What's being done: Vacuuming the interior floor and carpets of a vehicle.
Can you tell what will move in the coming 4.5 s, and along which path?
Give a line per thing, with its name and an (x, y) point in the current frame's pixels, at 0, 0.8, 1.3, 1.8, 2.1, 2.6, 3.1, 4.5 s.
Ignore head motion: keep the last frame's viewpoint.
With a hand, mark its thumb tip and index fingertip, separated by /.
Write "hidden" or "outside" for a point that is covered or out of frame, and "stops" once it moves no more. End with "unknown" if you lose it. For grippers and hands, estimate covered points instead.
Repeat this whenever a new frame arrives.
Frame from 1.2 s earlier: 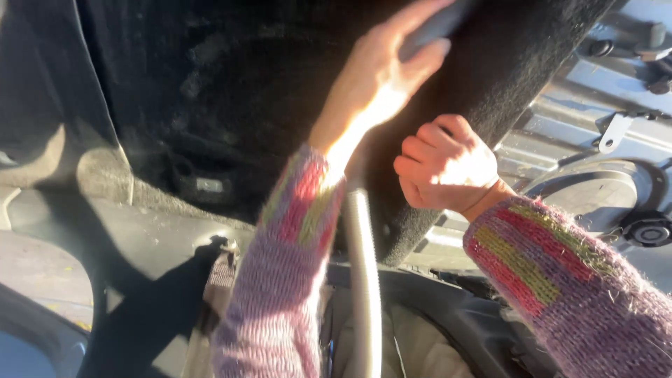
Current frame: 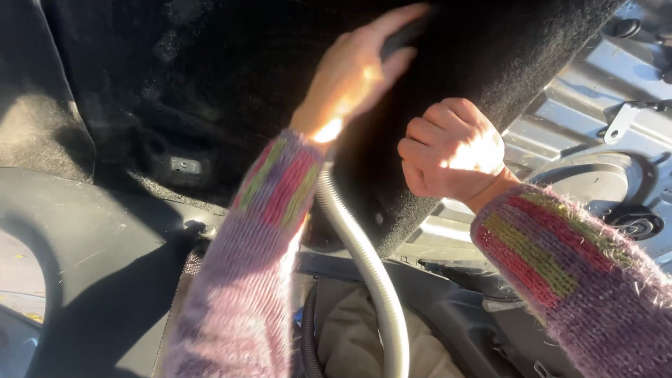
vacuum hose with black nozzle: (401, 37) (390, 32) (381, 92) (305, 54) (280, 61) (309, 87) (361, 133) (377, 128)
left hand: (420, 60)/(436, 5) (405, 55)/(412, 6) (362, 147)/(356, 92) (323, 125)/(319, 69) (309, 125)/(296, 74) (302, 148)/(308, 112) (330, 171)/(348, 144) (351, 159)/(364, 125)
right hand: (411, 157)/(421, 159) (415, 154)/(425, 160) (412, 157)/(421, 162) (412, 154)/(416, 161) (411, 149)/(417, 159) (410, 150)/(413, 160) (408, 156)/(410, 163) (411, 163)/(413, 171)

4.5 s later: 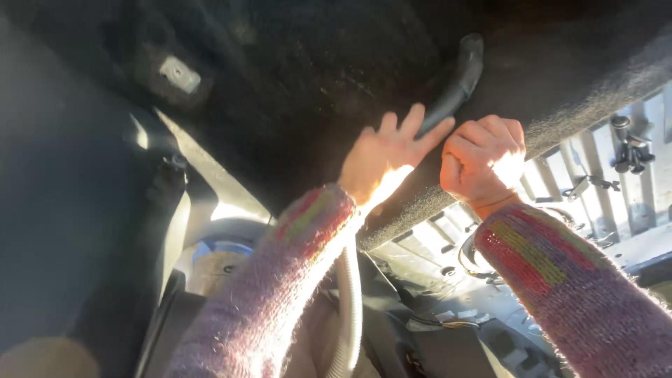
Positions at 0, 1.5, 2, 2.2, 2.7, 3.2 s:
vacuum hose with black nozzle: (443, 107) (439, 97) (412, 100) (372, 69) (339, 83) (320, 86)
left hand: (395, 130)/(436, 99) (395, 126)/(440, 92) (368, 130)/(411, 101) (362, 136)/(386, 95) (342, 146)/(366, 110) (323, 155)/(340, 117)

